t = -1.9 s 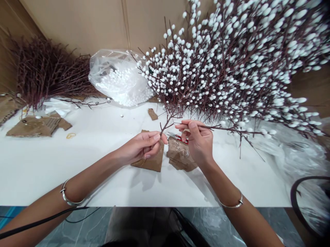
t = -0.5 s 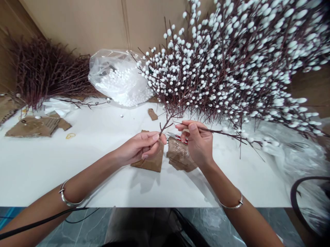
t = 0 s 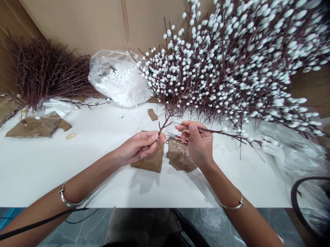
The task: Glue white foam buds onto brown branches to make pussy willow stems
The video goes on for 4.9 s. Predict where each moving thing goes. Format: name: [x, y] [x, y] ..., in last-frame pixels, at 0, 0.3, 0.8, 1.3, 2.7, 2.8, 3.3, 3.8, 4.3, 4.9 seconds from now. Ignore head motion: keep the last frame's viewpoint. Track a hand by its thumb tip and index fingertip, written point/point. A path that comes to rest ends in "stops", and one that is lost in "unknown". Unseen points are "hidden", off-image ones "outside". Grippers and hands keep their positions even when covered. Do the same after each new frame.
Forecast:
bare brown branch: [168, 118] [165, 114] [156, 108] [152, 109] [154, 108] stops
brown branch with white buds: [228, 134] [230, 130] [215, 115] [196, 126] [185, 124] stops
left hand: [160, 135]/[164, 145] [160, 133]/[166, 141] [159, 128]/[161, 132] [154, 123]/[156, 128] stops
right hand: [190, 123]/[181, 124] [194, 120]/[185, 123] [182, 124]/[177, 133] [159, 140]/[158, 144] [155, 141]/[154, 150] [155, 141]/[154, 150] [154, 143]/[152, 151] stops

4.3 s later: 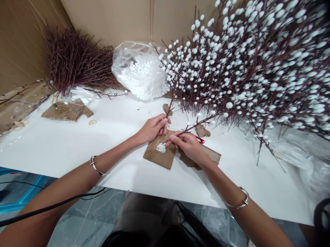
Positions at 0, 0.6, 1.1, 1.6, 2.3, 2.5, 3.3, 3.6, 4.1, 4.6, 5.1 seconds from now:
brown branch with white buds: [204, 121] [204, 122] [204, 121] [205, 122] [204, 121] [205, 123] [243, 143] [252, 154] [230, 162] [222, 160] [221, 158]
right hand: [170, 136]/[166, 144] [169, 137]/[165, 146] [170, 136]/[166, 145] [170, 136]/[166, 145] [169, 137]/[165, 146] [169, 137]/[164, 146] [195, 123]/[187, 122] [200, 122]/[194, 120] [188, 119]/[182, 114] [184, 119]/[178, 113] [183, 120]/[179, 114]

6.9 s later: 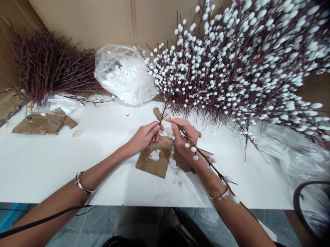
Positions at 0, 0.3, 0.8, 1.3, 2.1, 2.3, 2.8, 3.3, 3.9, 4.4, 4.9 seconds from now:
brown branch with white buds: [208, 162] [208, 162] [212, 160] [222, 148] [214, 118] [204, 117] [203, 121] [210, 130] [213, 134] [216, 143] [214, 145]
cardboard square with white glue: [155, 156] [155, 156] [155, 156] [155, 156] [155, 156] [155, 156] [155, 156] [155, 156] [152, 156] [149, 157] [146, 157]
right hand: [173, 126]/[170, 121] [174, 127]/[169, 120] [174, 126]/[170, 120] [176, 122]/[173, 119] [176, 125]/[173, 129] [167, 136]/[164, 142] [163, 143]/[161, 152] [163, 145]/[160, 150] [161, 148]/[157, 152] [160, 151]/[154, 153] [157, 151]/[151, 154]

